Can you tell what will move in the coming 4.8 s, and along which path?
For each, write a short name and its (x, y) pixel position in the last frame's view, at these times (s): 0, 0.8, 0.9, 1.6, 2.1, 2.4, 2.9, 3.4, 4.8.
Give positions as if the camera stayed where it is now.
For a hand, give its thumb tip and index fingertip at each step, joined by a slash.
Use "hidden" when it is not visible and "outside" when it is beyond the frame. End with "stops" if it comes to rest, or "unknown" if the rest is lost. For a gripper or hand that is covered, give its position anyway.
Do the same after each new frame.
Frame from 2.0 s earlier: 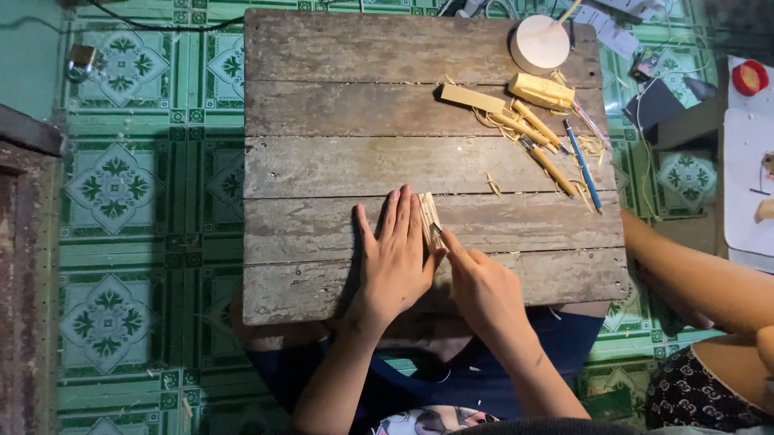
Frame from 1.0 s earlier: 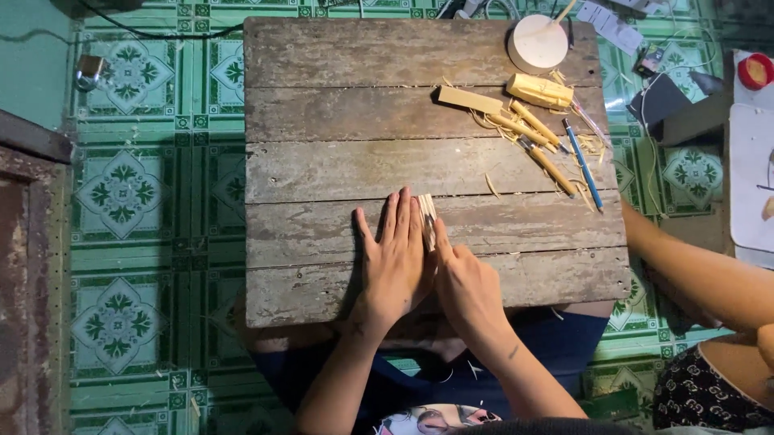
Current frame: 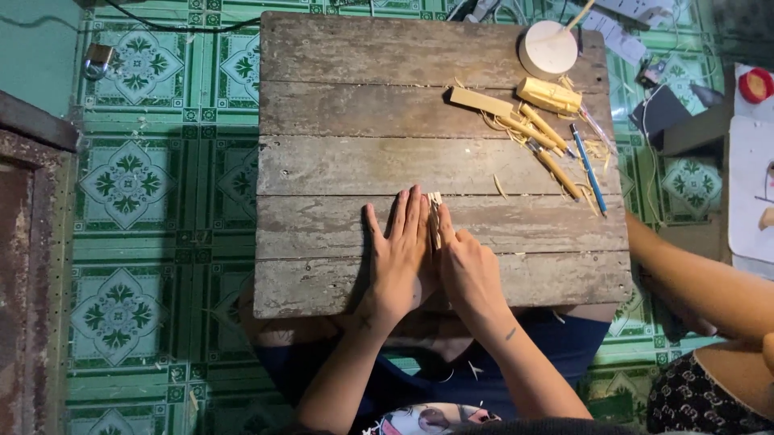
small wooden carving block: (434, 217) (439, 217) (438, 217) (441, 195) (439, 205) (436, 195) (440, 131) (433, 134) (421, 132)
wooden-handled carving knife: (437, 220) (440, 225) (440, 225) hidden hidden hidden hidden hidden (471, 142)
left hand: (409, 242)/(429, 197) (416, 239)/(429, 196) (417, 234)/(429, 195) (418, 236)/(444, 194) (448, 251)/(422, 192) (431, 231)/(423, 162) (438, 157)/(412, 96) (407, 128)/(407, 113) (457, 152)/(443, 140)
right hand: (450, 249)/(444, 204) (448, 256)/(447, 213) (447, 254)/(447, 214) (453, 235)/(450, 185) (453, 229)/(442, 197) (460, 217)/(444, 191) (465, 162)/(459, 130) (469, 163)/(474, 123) (458, 151)/(464, 118)

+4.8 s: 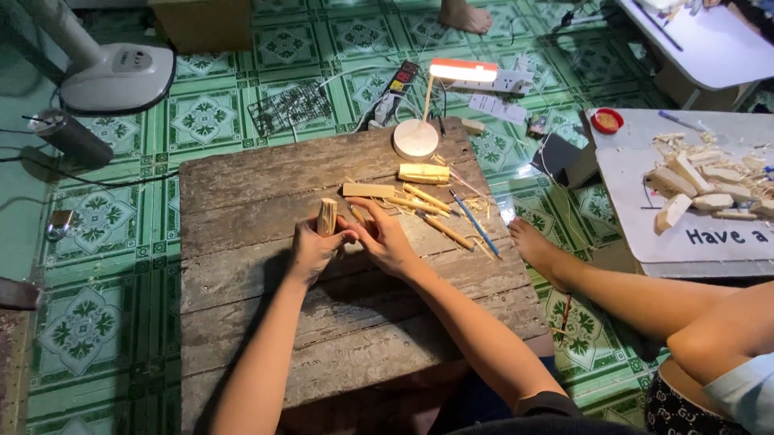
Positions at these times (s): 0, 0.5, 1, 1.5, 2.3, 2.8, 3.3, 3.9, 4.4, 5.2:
small wooden carving block: (327, 217) (320, 209) (334, 214) (345, 207) (333, 204) (323, 199) (315, 200) (306, 214) (322, 208) (328, 199)
wooden-handled carving knife: (359, 217) (362, 207) (371, 198) (375, 203) (371, 205) (361, 203) (359, 204) (352, 212) (342, 216) (354, 213)
left hand: (360, 226)/(348, 219) (344, 215)/(342, 211) (329, 210)/(332, 193) (345, 204)/(342, 192) (344, 206)/(335, 195) (336, 197)/(327, 187) (323, 190)/(319, 185) (286, 184)/(310, 191) (310, 187)/(333, 184) (351, 212)/(340, 182)
right hand: (351, 226)/(346, 201) (360, 216)/(352, 197) (371, 203)/(369, 193) (363, 210)/(363, 187) (366, 205)/(365, 200) (369, 212)/(355, 184) (371, 219)/(350, 184) (371, 208)/(342, 203) (358, 224)/(338, 204) (357, 218)/(354, 210)

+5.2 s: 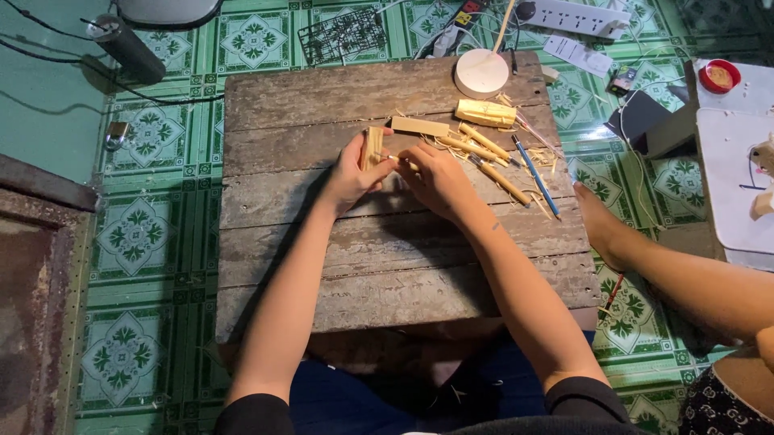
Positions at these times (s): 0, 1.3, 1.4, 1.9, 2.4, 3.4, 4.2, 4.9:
small wooden carving block: (373, 147) (398, 162) (407, 175) (422, 179) (446, 157) hidden (453, 169) (424, 145)
wooden-handled carving knife: (402, 161) (484, 173) stops
wooden-handled carving chisel: (467, 146) (467, 146) (467, 146) (467, 146) (493, 158) stops
left hand: (395, 164)/(387, 130) (411, 184)/(400, 171) (414, 195)/(411, 177) (413, 187)/(421, 180) (428, 166)/(451, 149) (412, 130)/(416, 118) (453, 176)/(463, 161) (428, 152)/(437, 137)
right hand: (401, 171)/(399, 161) (529, 148)/(530, 143) (513, 153)/(516, 147) (499, 154)/(501, 147) (473, 169)/(480, 161) (523, 130)/(522, 128) (508, 133)/(517, 108) (471, 143)/(482, 129)

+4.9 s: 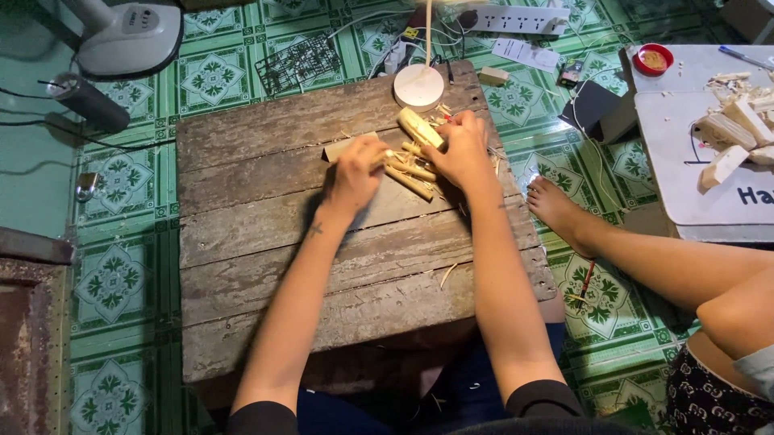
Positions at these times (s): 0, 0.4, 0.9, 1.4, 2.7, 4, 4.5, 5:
small wooden carving block: (380, 157) (341, 140) (362, 159) (362, 158) (351, 160) (338, 159) (340, 156) (344, 152)
wooden-handled carving chisel: (412, 169) (412, 169) (412, 169) (412, 169) (396, 168) (340, 164) (334, 172) (318, 173)
thick yellow carved wood piece: (421, 129) (433, 107) (429, 125) stops
left hand: (385, 163)/(390, 148) (340, 144)/(344, 136) (363, 172)/(369, 159) (366, 168)/(372, 156) (356, 162)/(360, 161) (361, 169)/(354, 151) (358, 154)/(357, 155) (362, 154)/(362, 167)
right hand: (425, 150)/(434, 135) (443, 115)/(457, 105) (443, 139)/(453, 119) (468, 146)/(466, 145) (431, 178)/(431, 170) (381, 174)/(374, 156) (372, 173)/(364, 164) (363, 168)/(360, 164)

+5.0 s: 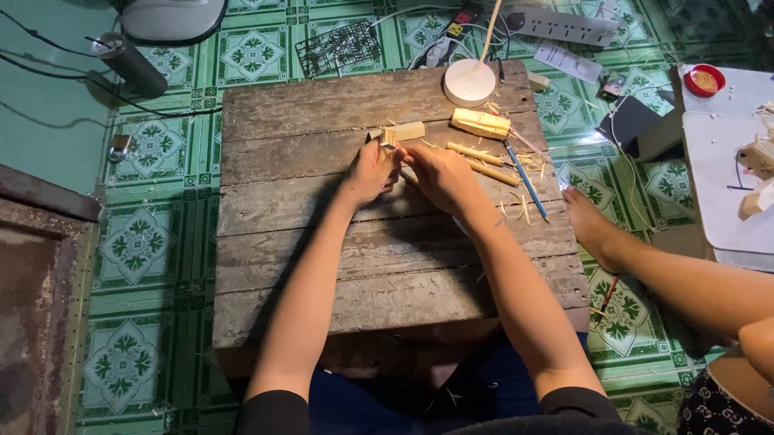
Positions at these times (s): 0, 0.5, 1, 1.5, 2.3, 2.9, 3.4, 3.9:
small wooden carving block: (386, 141) (387, 139) (389, 141) (388, 144) (371, 133) (382, 139) (388, 141) (390, 143)
left hand: (403, 145)/(401, 158) (405, 142)/(398, 154) (407, 140)/(400, 159) (407, 139)/(396, 160) (393, 126)/(390, 133) (407, 141)/(398, 131) (410, 142)/(407, 161) (411, 139)/(405, 156)
right hand: (405, 159)/(402, 154) (404, 156)/(398, 150) (405, 154)/(402, 147) (409, 152)/(409, 146) (411, 153)/(418, 153) (410, 155)/(412, 153) (408, 162)/(415, 164) (407, 161)/(417, 166)

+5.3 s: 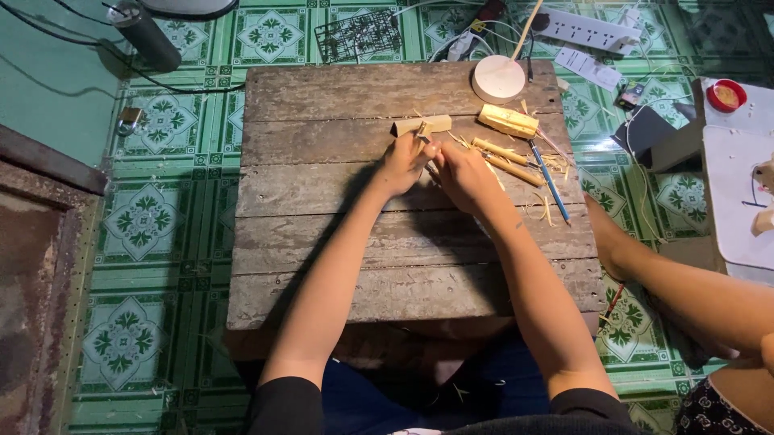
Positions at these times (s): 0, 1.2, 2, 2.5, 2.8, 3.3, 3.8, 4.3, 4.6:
left hand: (440, 144)/(430, 152) (445, 135)/(430, 157) (444, 137)/(437, 161) (443, 137)/(431, 157) (430, 134)/(437, 132) (438, 138)/(429, 133) (440, 134)/(428, 129) (443, 135)/(421, 151) (440, 134)/(418, 153)
right hand: (436, 154)/(440, 161) (433, 156)/(445, 167) (437, 154)/(447, 166) (444, 145)/(454, 155) (447, 139)/(453, 138) (443, 145)/(447, 145) (441, 150)/(438, 147) (440, 148)/(434, 140) (439, 144)/(436, 137)

